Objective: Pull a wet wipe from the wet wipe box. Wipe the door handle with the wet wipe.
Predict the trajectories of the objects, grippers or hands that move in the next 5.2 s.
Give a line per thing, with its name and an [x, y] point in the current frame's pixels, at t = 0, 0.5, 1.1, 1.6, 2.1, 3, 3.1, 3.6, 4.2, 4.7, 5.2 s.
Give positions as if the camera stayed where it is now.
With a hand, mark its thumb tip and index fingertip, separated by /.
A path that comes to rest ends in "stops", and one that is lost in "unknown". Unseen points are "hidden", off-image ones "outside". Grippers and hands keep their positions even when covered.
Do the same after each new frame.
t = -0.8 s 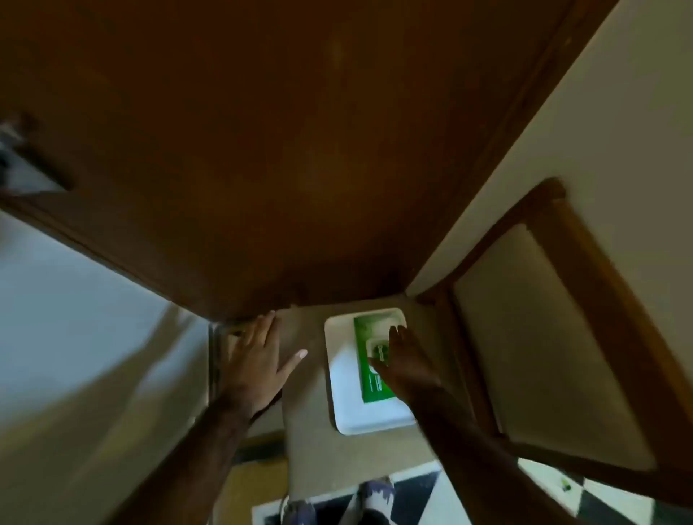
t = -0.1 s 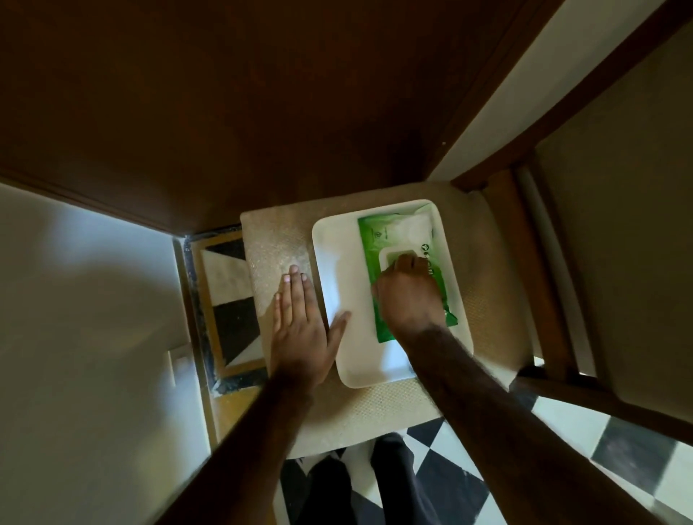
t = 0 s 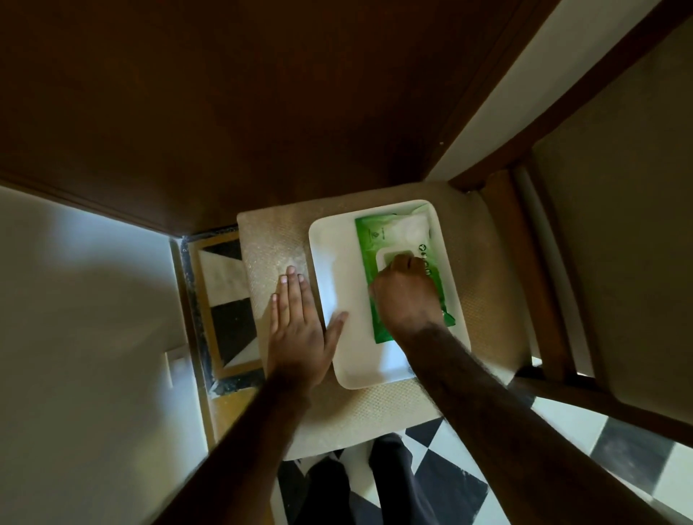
white wet wipe: hidden [410, 272] [353, 260] [327, 271] [142, 299] hidden hidden hidden hidden hidden hidden
left hand: [341, 313]/[297, 279] [404, 281]/[397, 261] [345, 263]/[335, 252] [317, 280]/[315, 271] [40, 292]/[167, 270] unknown
right hand: [394, 281]/[402, 275] [455, 261]/[450, 260] [410, 276]/[403, 257] [360, 280]/[356, 282] [178, 277]/[161, 281] unknown

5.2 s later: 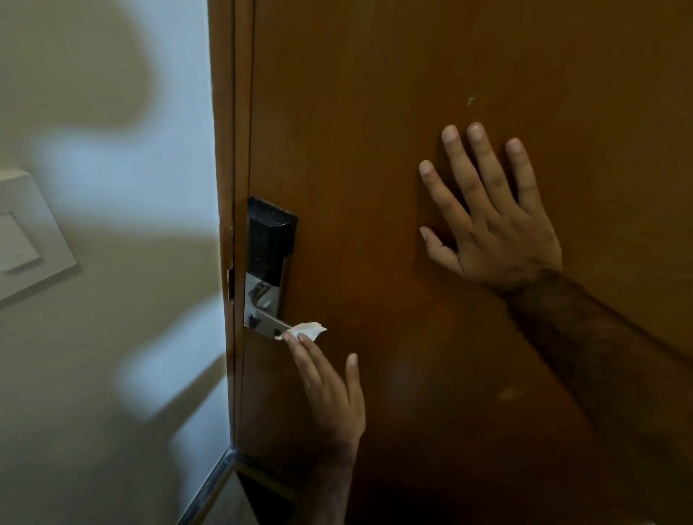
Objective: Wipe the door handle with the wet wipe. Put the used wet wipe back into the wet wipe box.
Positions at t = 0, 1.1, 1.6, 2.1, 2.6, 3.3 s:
white wet wipe: [303, 331] [277, 325] [305, 360] [339, 344] [361, 462] outside
left hand: [349, 351]/[299, 330] [320, 322]/[272, 315] [305, 363]/[298, 349] [330, 354]/[330, 334] [339, 440]/[359, 441] outside
right hand: [431, 220]/[437, 150] [431, 219]/[437, 149] [430, 219]/[436, 148] [367, 349]/[366, 324] [386, 445]/[380, 440] outside

